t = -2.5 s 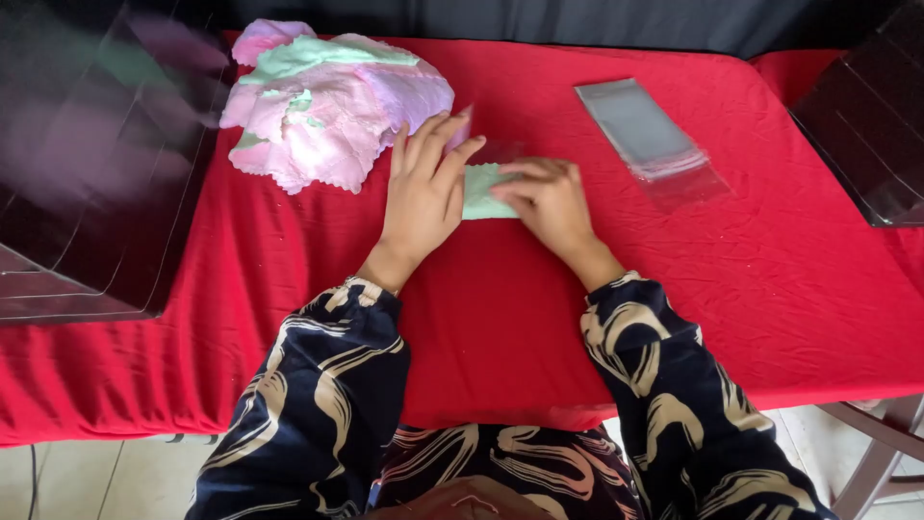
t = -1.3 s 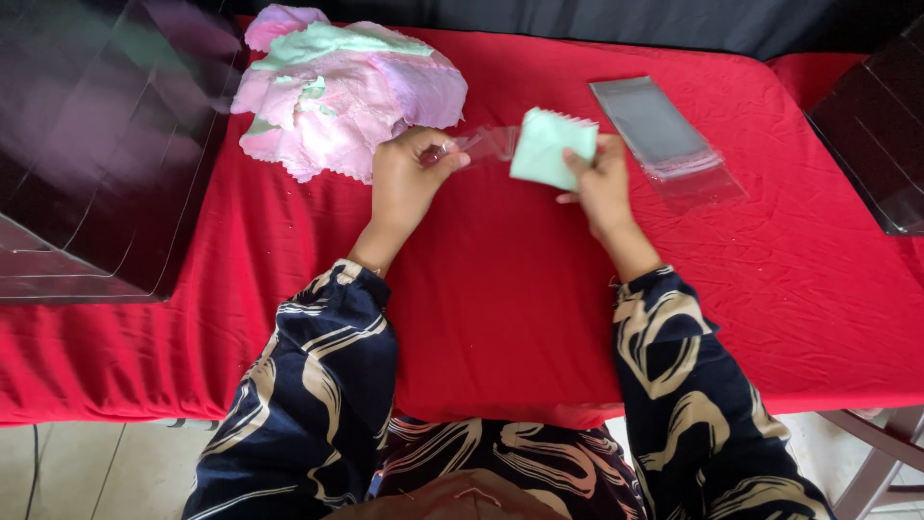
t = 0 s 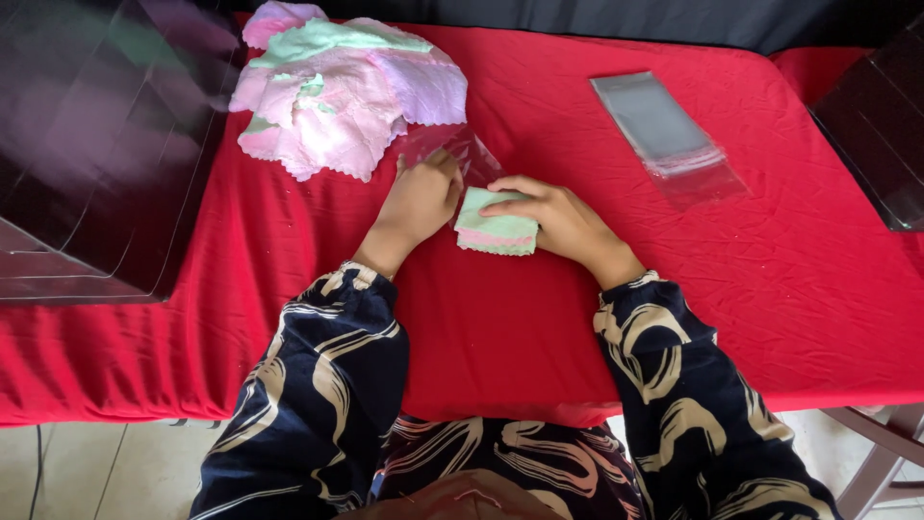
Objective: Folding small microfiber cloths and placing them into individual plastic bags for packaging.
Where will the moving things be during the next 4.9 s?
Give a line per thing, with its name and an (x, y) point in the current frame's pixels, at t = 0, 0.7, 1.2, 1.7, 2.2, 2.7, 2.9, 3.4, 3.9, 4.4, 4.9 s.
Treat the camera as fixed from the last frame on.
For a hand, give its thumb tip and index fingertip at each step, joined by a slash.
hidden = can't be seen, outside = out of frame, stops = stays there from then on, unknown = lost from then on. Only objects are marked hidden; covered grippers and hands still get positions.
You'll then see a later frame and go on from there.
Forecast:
folded green and pink cloth: (497, 221) (493, 204) (490, 202) (501, 201) (495, 177) (499, 180) (496, 168) (497, 165) (502, 172) (504, 174) (507, 202)
clear plastic bag: (452, 156) (456, 160) (475, 162) (488, 159) (486, 163) (495, 177) (492, 178) (493, 179) (501, 185) (505, 189) (510, 178)
left hand: (458, 183)/(457, 186) (465, 184)/(460, 186) (465, 180)/(460, 182) (461, 203)/(453, 176) (458, 205)/(451, 181) (466, 216)/(463, 181) (467, 218)/(466, 182) (481, 218)/(488, 183) (464, 211)/(479, 195) (470, 211)/(469, 207) (465, 143)/(466, 140)
right hand: (511, 240)/(486, 215) (510, 218)/(495, 191) (514, 217)/(484, 195) (516, 235)/(503, 201) (504, 209)/(521, 181) (510, 211)/(521, 173) (506, 196)/(522, 170) (515, 188)/(516, 167) (526, 215)/(518, 182) (538, 216)/(535, 206) (561, 149)/(563, 136)

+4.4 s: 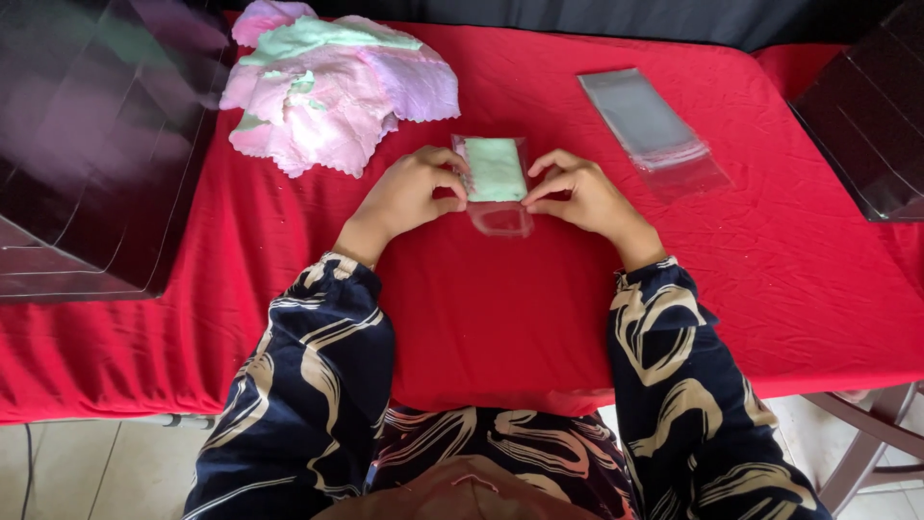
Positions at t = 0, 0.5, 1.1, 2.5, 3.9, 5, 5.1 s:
folded green and pink cloth: (494, 169) (498, 196) (495, 185) (535, 304) (528, 170) (489, 193) (490, 192)
clear plastic bag: (495, 183) (500, 173) (501, 162) (543, 275) (536, 147) (492, 167) (496, 164)
left hand: (461, 206)/(460, 202) (455, 138)/(455, 135) (453, 145)/(458, 153) (489, 355)/(472, 333) (484, 206)/(490, 156) (464, 139)/(470, 146) (459, 139)/(468, 148)
right hand: (528, 210)/(525, 201) (549, 143)/(551, 130) (546, 143)/(531, 146) (608, 260)/(605, 251) (583, 136)/(559, 161) (521, 141)/(506, 139) (525, 141)/(508, 133)

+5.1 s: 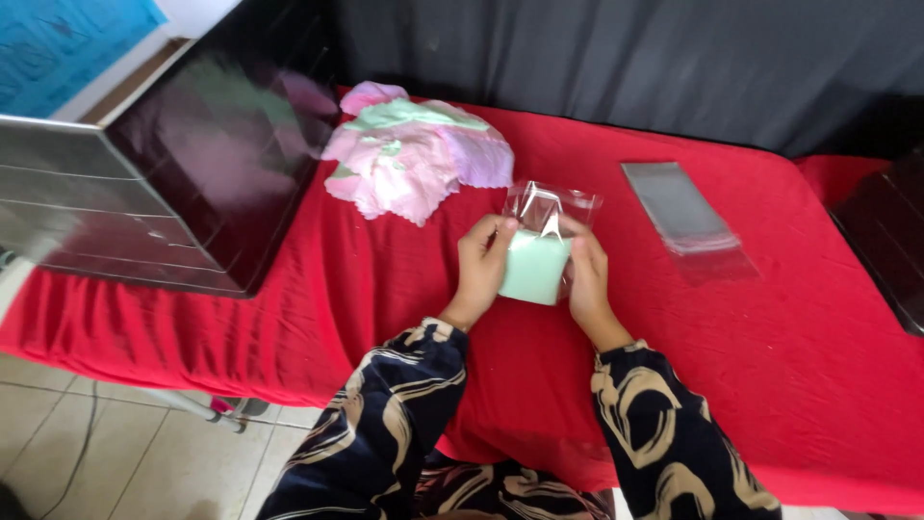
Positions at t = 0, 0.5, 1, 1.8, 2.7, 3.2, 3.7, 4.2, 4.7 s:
green and pink microfiber cloth: (411, 116) (411, 116) (411, 116) (411, 116) (540, 155) (551, 274) (551, 279) (560, 296) (557, 245)
right hand: (570, 228)/(556, 220) (602, 231)/(575, 220) (597, 234)/(574, 228) (592, 230)/(570, 226) (576, 228)/(585, 202) (568, 232)/(584, 220) (696, 222)/(593, 213) (618, 258)/(613, 230) (663, 238)/(665, 227)

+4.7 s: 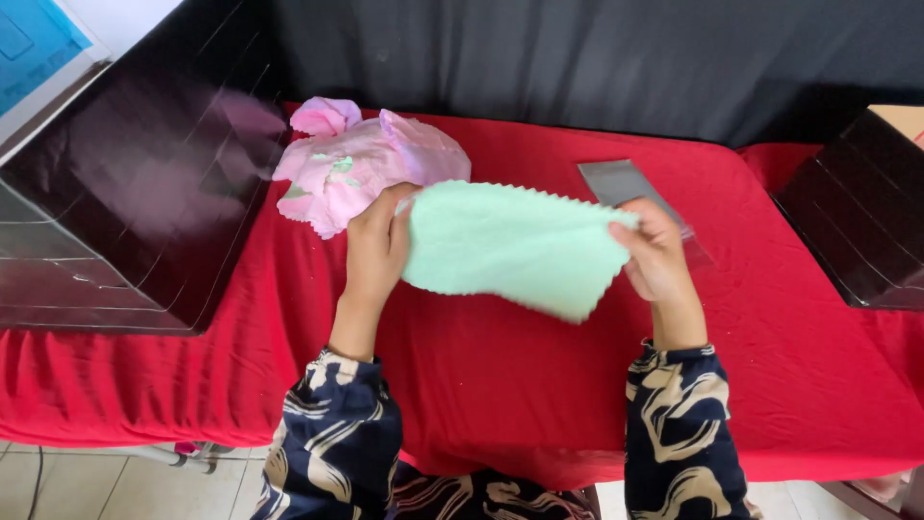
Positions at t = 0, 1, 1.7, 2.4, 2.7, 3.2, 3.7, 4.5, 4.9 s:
green and pink microfiber cloth: (513, 246) (496, 263) stops
left hand: (405, 200)/(420, 193) (431, 248)/(426, 208) (430, 272)/(415, 214) (420, 278)/(408, 222) (422, 271)/(409, 225) (475, 261)/(467, 236) (492, 252)/(486, 225) (489, 264)/(491, 237) (440, 244)/(433, 220)
right hand: (615, 230)/(616, 219) (567, 231)/(561, 213) (569, 246)/(559, 221) (572, 268)/(577, 235) (565, 267)/(573, 239) (512, 254)/(521, 231) (507, 254)/(509, 225) (509, 256)/(511, 230) (547, 245)/(557, 224)

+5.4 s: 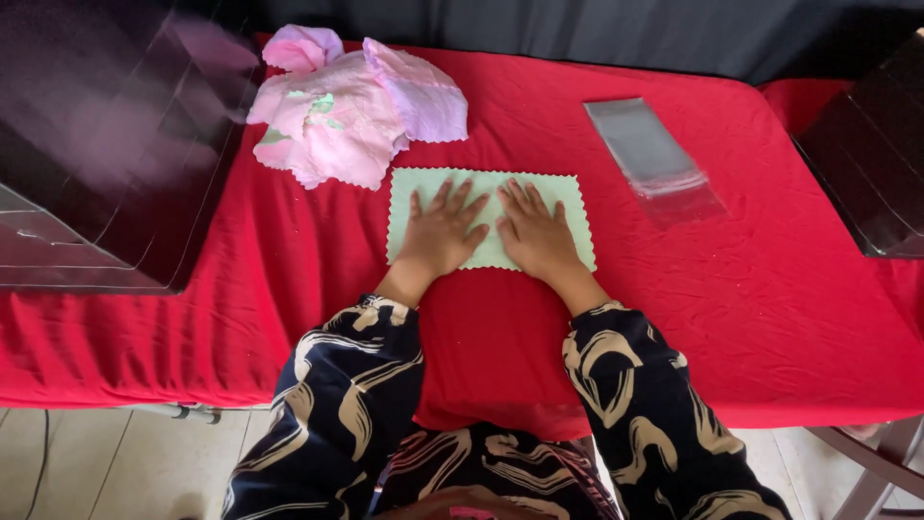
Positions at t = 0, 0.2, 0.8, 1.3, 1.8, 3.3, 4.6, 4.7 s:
green and pink microfiber cloth: (489, 220) (489, 220) (492, 222) (497, 191) (492, 177) (494, 217) stops
left hand: (488, 227)/(486, 198) (464, 211)/(454, 182) (417, 190)/(401, 181) (415, 159)/(414, 145) (423, 208)/(430, 201) (480, 209)/(478, 184) (424, 188)/(416, 167) (451, 197)/(447, 174)
right hand: (501, 219)/(500, 191) (530, 201)/(538, 178) (560, 192)/(570, 186) (593, 171)/(578, 164) (574, 214)/(574, 211) (501, 212)/(504, 183) (553, 194)/(575, 172) (535, 201)/(548, 175)

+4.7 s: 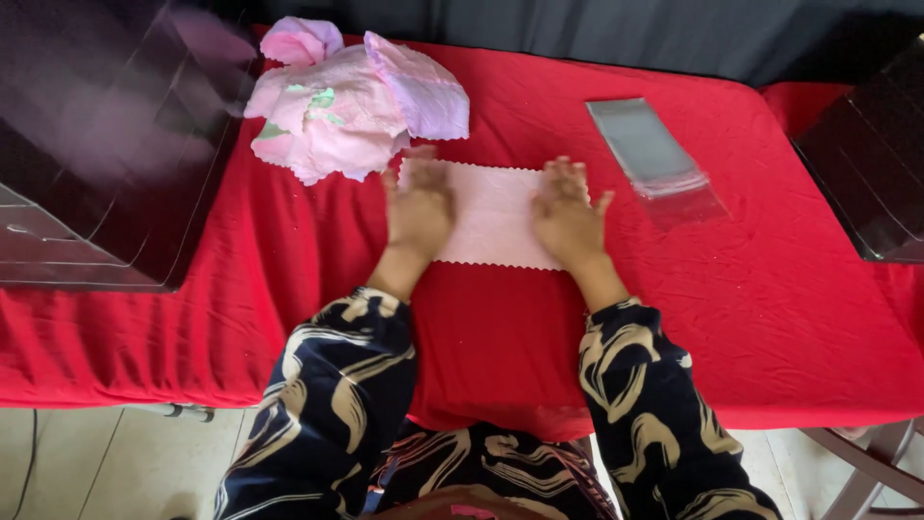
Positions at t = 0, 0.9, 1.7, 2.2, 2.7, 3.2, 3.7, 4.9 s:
green and pink microfiber cloth: (494, 214) (494, 214) (494, 214) (494, 214) (489, 211) (517, 212) (524, 214) (526, 214)
left hand: (449, 193)/(445, 169) (499, 219)/(493, 182) (413, 179)/(391, 163) (476, 209)/(458, 179) (428, 212)/(404, 168) (502, 245)/(494, 205) (503, 251)/(498, 251) (499, 221)/(477, 196)
right hand: (534, 198)/(547, 172) (532, 200)/(542, 172) (563, 190)/(590, 174) (495, 215)/(505, 185) (523, 196)/(539, 172) (505, 202)/(515, 162) (509, 216)/(507, 182) (506, 223)/(496, 201)

